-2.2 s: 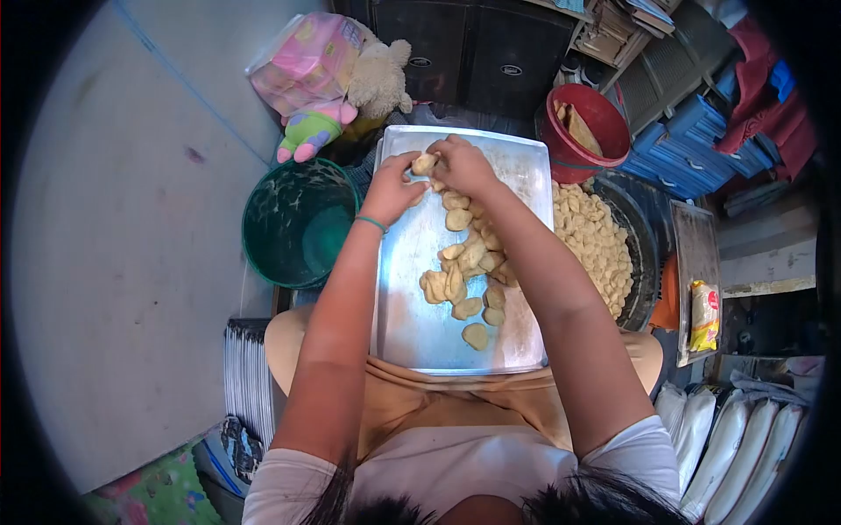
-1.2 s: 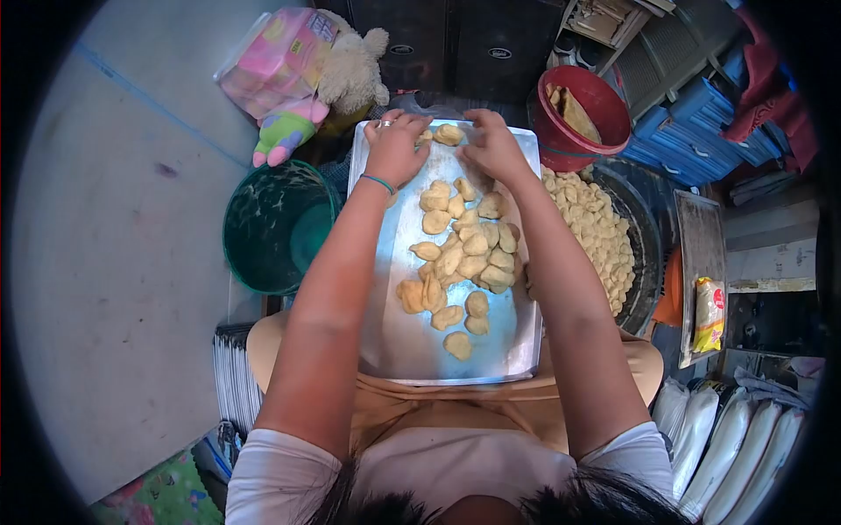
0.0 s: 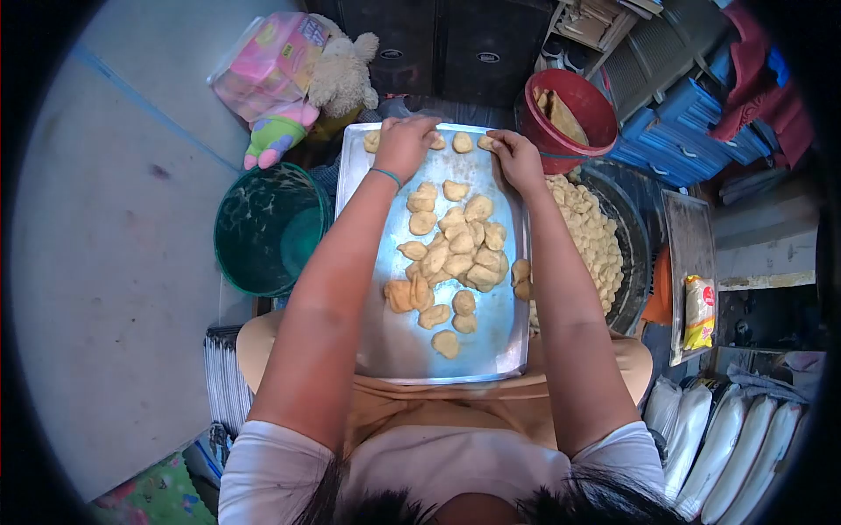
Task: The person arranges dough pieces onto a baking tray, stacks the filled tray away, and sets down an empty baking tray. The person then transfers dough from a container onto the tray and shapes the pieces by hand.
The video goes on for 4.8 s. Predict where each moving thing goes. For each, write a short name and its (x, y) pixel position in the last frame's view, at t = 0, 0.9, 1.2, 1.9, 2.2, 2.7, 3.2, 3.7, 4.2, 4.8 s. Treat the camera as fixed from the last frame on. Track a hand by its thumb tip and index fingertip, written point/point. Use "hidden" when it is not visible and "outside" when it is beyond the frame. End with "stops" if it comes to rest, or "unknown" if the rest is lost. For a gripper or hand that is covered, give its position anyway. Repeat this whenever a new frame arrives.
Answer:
left hand: (435, 138)/(435, 121) (378, 185)/(380, 165) (373, 180)/(372, 156) (422, 170)/(427, 159) (432, 173)/(439, 157) (461, 179)/(468, 166) (383, 263)/(385, 240) (367, 223)/(369, 203) (366, 229)/(370, 211) (416, 252)/(412, 231)
right hand: (494, 146)/(492, 132) (411, 168)/(413, 149) (425, 200)/(421, 176) (457, 182)/(463, 163) (455, 167)/(466, 154) (492, 172)/(501, 160) (486, 169)/(497, 145) (477, 152)/(474, 141) (490, 149)/(497, 136) (428, 233)/(423, 214)

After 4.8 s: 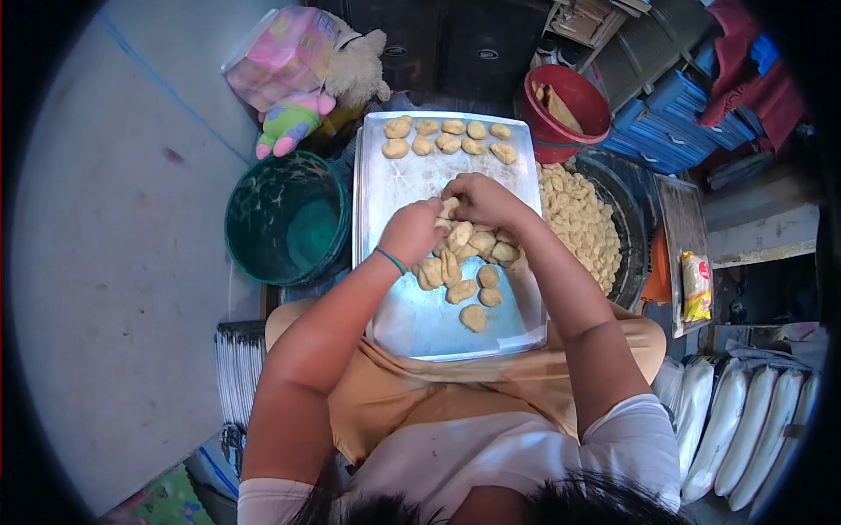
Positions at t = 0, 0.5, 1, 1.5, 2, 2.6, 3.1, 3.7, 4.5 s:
left hand: (441, 230)/(436, 210) (400, 181)/(403, 159) (439, 196)/(449, 173) (456, 203)/(459, 189) (464, 232)/(470, 225) (446, 221)/(439, 215) (465, 250)/(462, 229) (395, 205)/(397, 192) (443, 216)/(452, 192)
right hand: (451, 212)/(445, 194) (450, 177)/(456, 151) (477, 172)/(481, 166) (507, 163)/(508, 159) (493, 180)/(507, 165) (488, 168)/(489, 160) (440, 186)/(448, 167) (464, 222)/(453, 214) (508, 192)/(512, 183)

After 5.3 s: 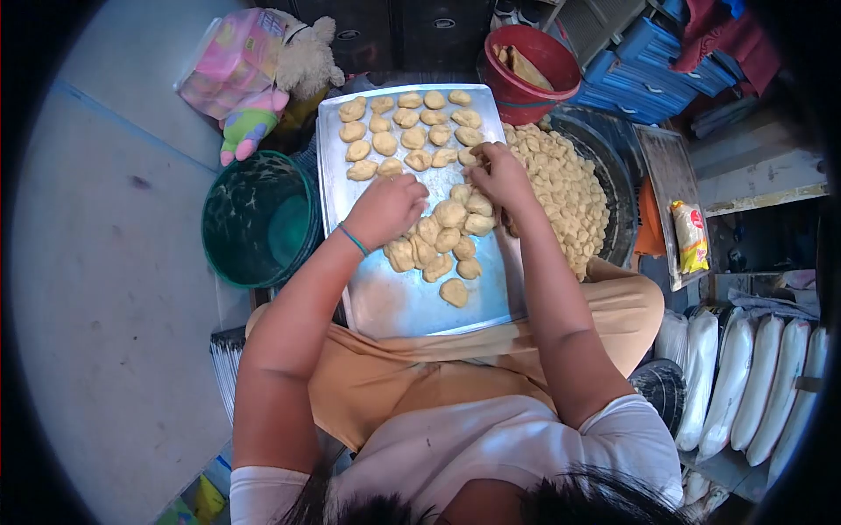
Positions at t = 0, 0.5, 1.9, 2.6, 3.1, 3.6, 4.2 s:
left hand: (423, 211)/(421, 199) (410, 239)/(406, 227) (389, 200)/(398, 188) (432, 215)/(445, 188) (421, 204)/(424, 200) (412, 252)/(409, 240) (362, 227)/(363, 215)
right hand: (470, 169)/(478, 155) outside (421, 198)/(432, 182) (475, 187)/(482, 171) (464, 191)/(462, 168) (471, 202)/(473, 180) (417, 251)/(407, 241)

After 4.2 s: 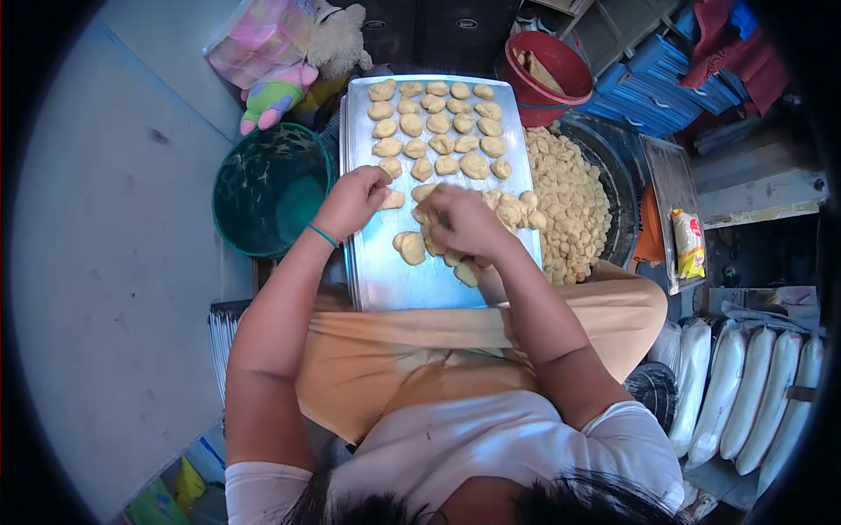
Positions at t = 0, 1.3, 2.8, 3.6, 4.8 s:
left hand: (385, 200)/(387, 188) (468, 215)/(474, 203) (385, 234)/(388, 205) (432, 229)/(440, 212) (395, 251)/(397, 240)
right hand: (438, 226)/(429, 216) (516, 198)/(516, 182) (429, 230)/(430, 223) (470, 248)/(475, 226) (528, 223)/(541, 206)

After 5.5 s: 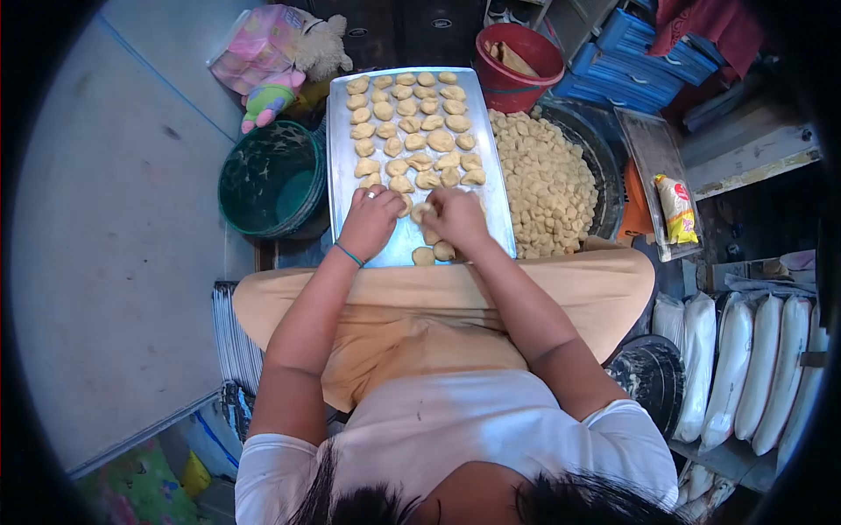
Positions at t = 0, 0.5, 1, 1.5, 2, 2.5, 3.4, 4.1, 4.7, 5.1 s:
left hand: (391, 216)/(401, 207) (427, 216)/(433, 204) (456, 240)/(455, 233) (426, 254)/(424, 233) (391, 249)/(392, 235) (415, 239)/(417, 221) (458, 252)/(465, 242) (396, 262)/(390, 247) (390, 266)/(391, 249) (467, 296)/(478, 286)
right hand: (420, 219)/(428, 205) (464, 209)/(456, 198) (470, 205)/(464, 191) (490, 201)/(493, 188) (428, 247)/(420, 223) (445, 232)/(448, 221) (503, 249)/(498, 234) (487, 223)/(491, 207) (424, 260)/(423, 248) (528, 236)/(538, 227)

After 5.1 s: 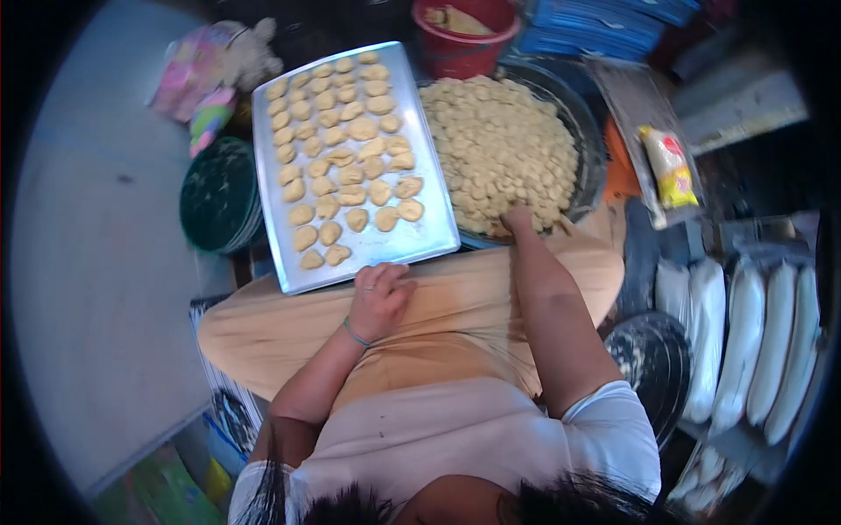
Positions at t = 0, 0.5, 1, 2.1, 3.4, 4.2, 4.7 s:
left hand: (403, 295)/(411, 285) (387, 291)/(391, 279) (361, 280)/(360, 267) (383, 262)/(387, 242) (401, 280)/(390, 253) (383, 273)/(376, 253) (340, 277)/(329, 258)
right hand: (497, 211)/(510, 199) (491, 208)/(494, 209) (480, 172)/(486, 162) (418, 250)/(418, 237) (416, 232)/(416, 201) (391, 139)/(398, 125) (377, 85)/(385, 70)

